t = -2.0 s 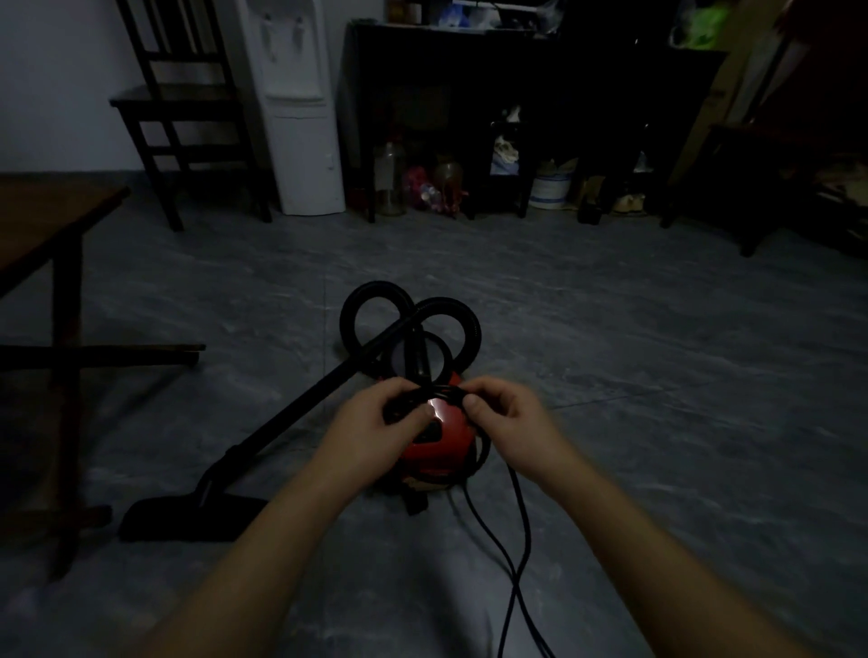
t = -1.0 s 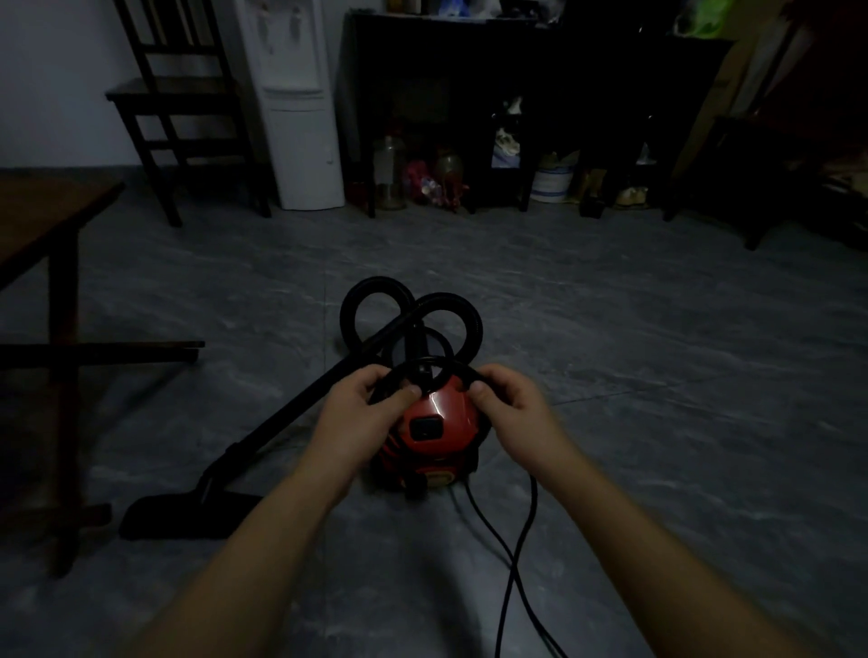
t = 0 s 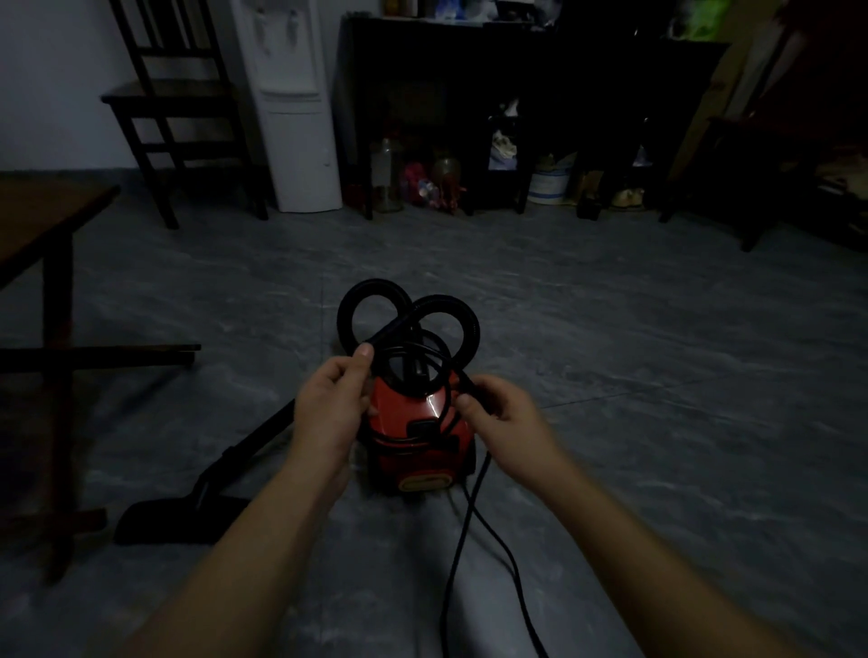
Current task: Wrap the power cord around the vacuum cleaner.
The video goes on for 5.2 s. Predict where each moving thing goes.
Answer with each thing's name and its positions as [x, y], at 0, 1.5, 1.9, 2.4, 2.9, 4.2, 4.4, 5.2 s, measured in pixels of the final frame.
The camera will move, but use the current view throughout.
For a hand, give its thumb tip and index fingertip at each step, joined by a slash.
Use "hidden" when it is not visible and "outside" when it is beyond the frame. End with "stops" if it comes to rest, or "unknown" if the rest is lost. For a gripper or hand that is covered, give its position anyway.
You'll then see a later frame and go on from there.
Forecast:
black power cord: [414, 350] [418, 342] [428, 337] [445, 402] [447, 421] [429, 366] [432, 360] [438, 468]
left hand: [365, 345]/[373, 373] [359, 350]/[369, 377] [400, 370]/[401, 380] [422, 416]/[398, 342] [442, 443]/[438, 435] [401, 390]/[402, 393] [398, 386]/[401, 388] [399, 502]/[392, 497]
right hand: [459, 394]/[446, 386] [464, 388]/[451, 374] [475, 372]/[459, 370] [465, 392]/[452, 398] [451, 411]/[438, 410] [467, 387]/[459, 386] [473, 383]/[464, 387] [478, 478]/[479, 483]

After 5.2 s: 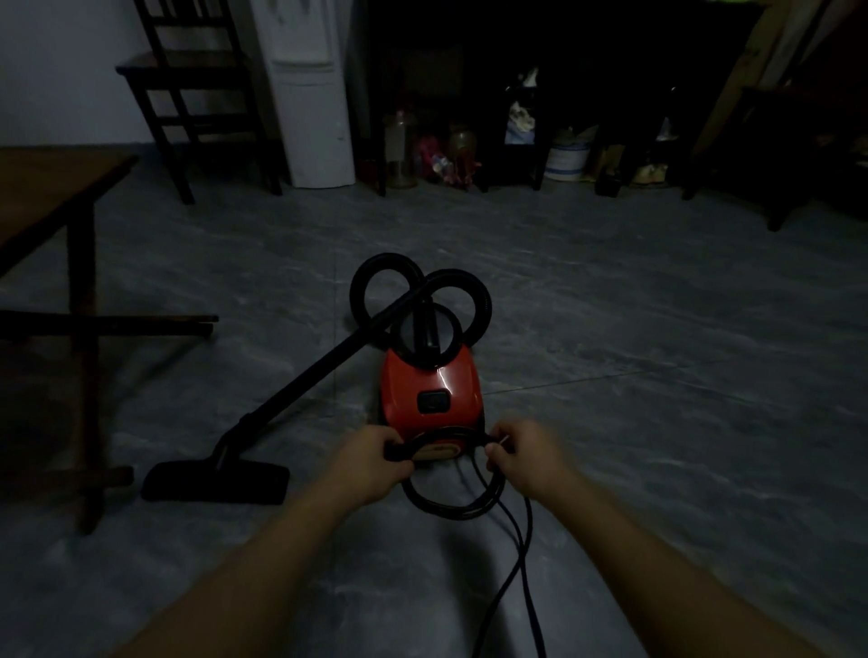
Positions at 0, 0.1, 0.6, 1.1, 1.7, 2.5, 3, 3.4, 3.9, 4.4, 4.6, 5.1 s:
black power cord: [448, 434] [445, 430] [452, 375] [465, 360] [458, 334] [460, 310] [457, 332] [452, 372] [451, 343] [457, 317] [458, 326] [444, 302]
left hand: [408, 466]/[403, 461] [406, 462]/[403, 455] [413, 412]/[409, 403] [432, 378]/[438, 349] [416, 363]/[422, 339] [421, 366]/[418, 348] [415, 373]/[405, 351] [436, 387]/[442, 365] [423, 366]/[429, 348] [412, 359]/[411, 354] [419, 375]/[416, 368] [404, 356]/[407, 343]
right hand: [487, 446]/[487, 450] [487, 441]/[486, 447] [487, 386]/[477, 389] [494, 364]/[483, 365] [502, 360]/[489, 353] [514, 354]/[503, 349] [505, 355]/[489, 352] [473, 373]/[460, 371] [487, 351]/[471, 341] [503, 353]/[488, 346] [507, 349]/[493, 346] [498, 354]/[491, 349]

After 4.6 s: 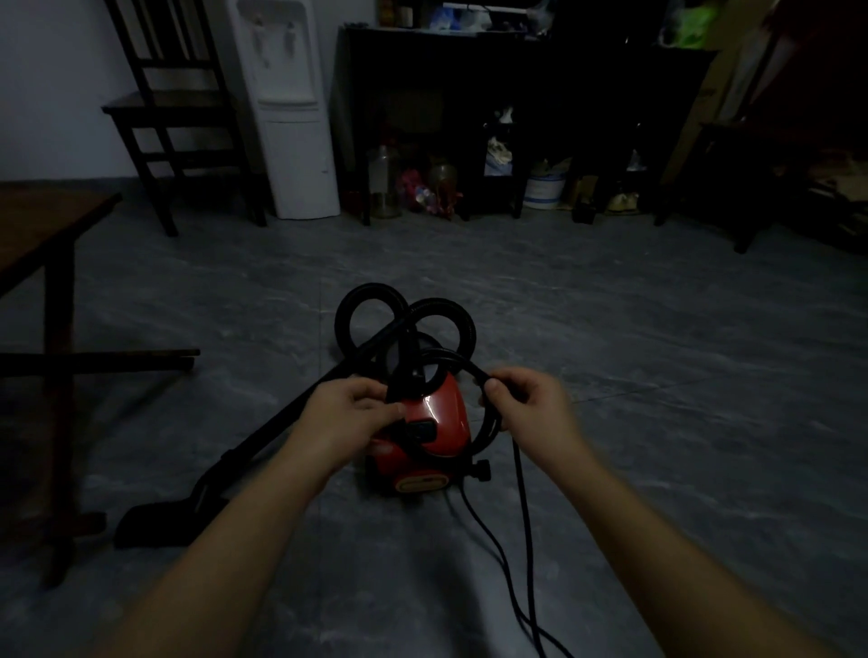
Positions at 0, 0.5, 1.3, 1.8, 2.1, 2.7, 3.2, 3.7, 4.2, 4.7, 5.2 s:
black power cord: [441, 358] [426, 335] [397, 308] [406, 306] [414, 305] [416, 322] [425, 338] [416, 375] [440, 421] [429, 393] [422, 366]
left hand: [403, 408]/[400, 400] [387, 389]/[391, 376] [366, 375]/[369, 367] [375, 376]/[380, 367] [385, 378]/[387, 366] [395, 396]/[396, 392] [392, 396]/[384, 383] [385, 414]/[389, 395] [424, 448]/[422, 387] [417, 412]/[413, 408] [400, 388]/[396, 392]
right hand: [489, 380]/[475, 377] [481, 385]/[474, 380] [443, 422]/[443, 419] [438, 430]/[440, 429] [458, 398]/[449, 407] [469, 384]/[459, 375] [480, 387]/[460, 378] [469, 404]/[445, 392] [457, 424]/[429, 422] [460, 393]/[447, 393] [467, 396]/[456, 380]

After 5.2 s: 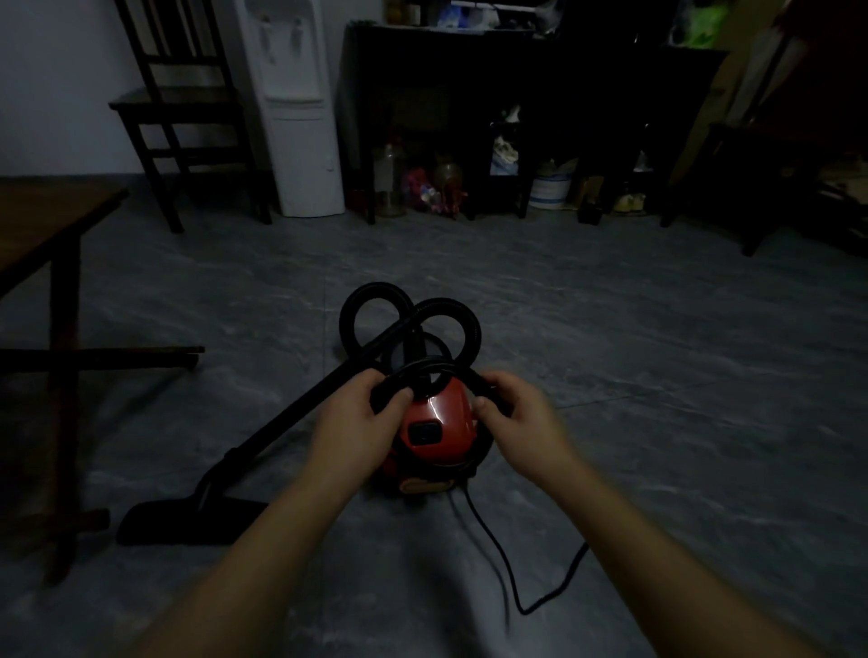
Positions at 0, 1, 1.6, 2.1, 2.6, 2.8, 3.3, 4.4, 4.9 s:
black power cord: [430, 368] [435, 368] [425, 360] [431, 369] [440, 387] [449, 383] [424, 373] [440, 392] [425, 357]
left hand: [408, 389]/[403, 394] [410, 409]/[405, 400] [398, 379]/[397, 391] [411, 379]/[414, 402] [438, 404]/[431, 396] [438, 384]/[436, 414] [419, 375]/[416, 390] [439, 411]/[435, 407] [405, 369]/[405, 387]
right hand: [475, 398]/[464, 381] [481, 387]/[466, 385] [467, 389]/[462, 378] [464, 397]/[461, 370] [469, 391]/[449, 383] [470, 390]/[450, 380] [459, 383]/[443, 383] [454, 391]/[438, 383] [464, 378]/[449, 381]

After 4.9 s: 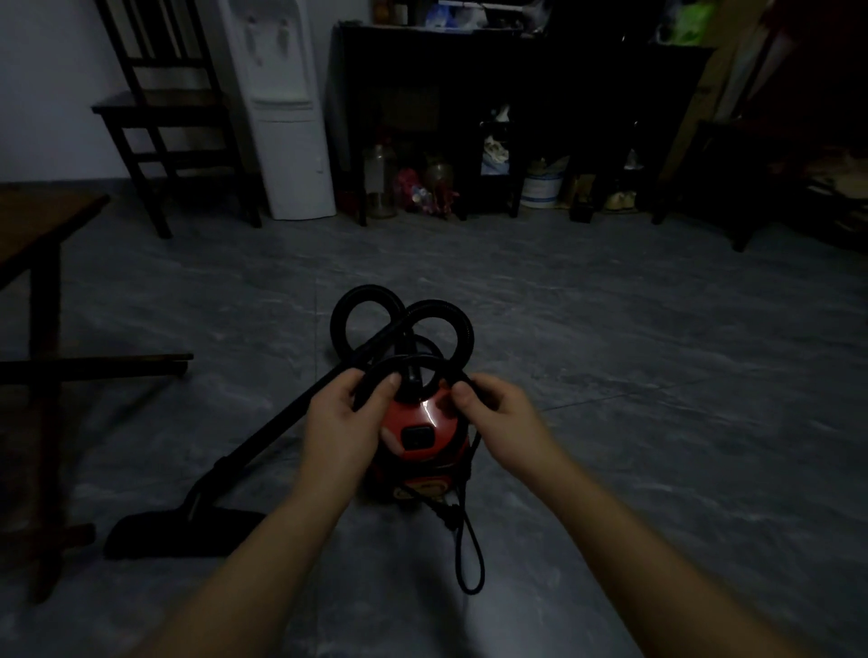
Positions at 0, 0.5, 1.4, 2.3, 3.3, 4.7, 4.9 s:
black power cord: [414, 362] [414, 362] [427, 372] [424, 397] [426, 394] [388, 332] [390, 348]
left hand: [393, 375]/[393, 393] [386, 379]/[394, 388] [405, 396]/[402, 387] [404, 414]/[413, 405] [410, 404]/[403, 407] [352, 357]/[363, 381] [359, 369]/[365, 394]
right hand: [453, 383]/[439, 386] [453, 369]/[432, 385] [465, 384]/[446, 366] [438, 399]/[425, 394] [440, 395]/[433, 395] [444, 404]/[452, 388] [449, 397]/[450, 384]

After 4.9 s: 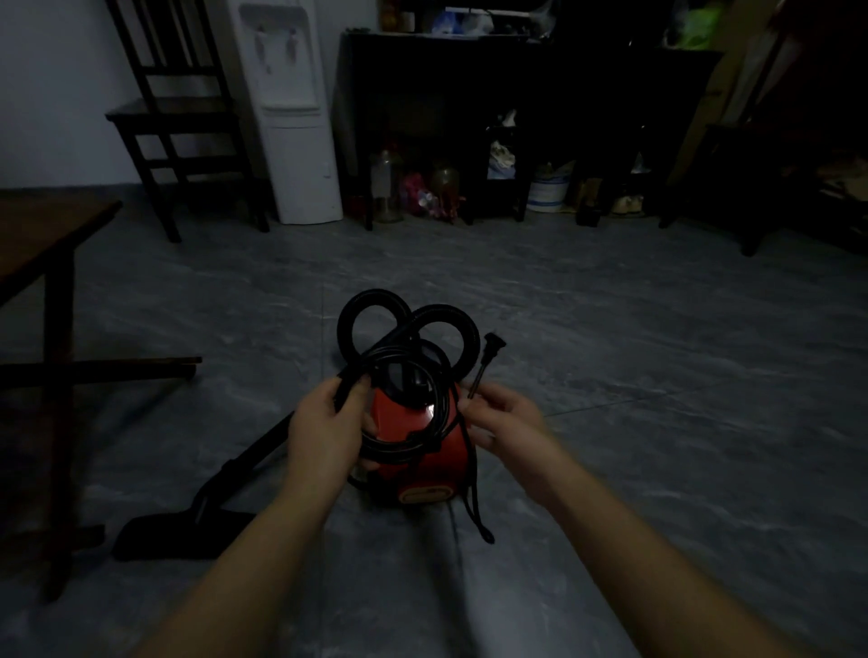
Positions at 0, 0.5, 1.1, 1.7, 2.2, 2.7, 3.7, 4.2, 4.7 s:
black power cord: [396, 353] [397, 372] [424, 389] [434, 414] [439, 410] [427, 390] [446, 424] [438, 403] [450, 445]
left hand: [365, 374]/[371, 399] [369, 386]/[376, 403] [415, 408]/[408, 435] [423, 434]/[388, 360] [429, 424]/[412, 435] [405, 403]/[395, 412] [432, 437]/[433, 438] [416, 419]/[416, 421] [423, 474]/[421, 465]
right hand: [455, 402]/[455, 389] [445, 388]/[431, 389] [460, 408]/[452, 403] [456, 423]/[439, 415] [438, 423]/[440, 417] [447, 414]/[462, 433] [440, 433]/[437, 429] [464, 405]/[450, 404] [466, 439]/[453, 438]

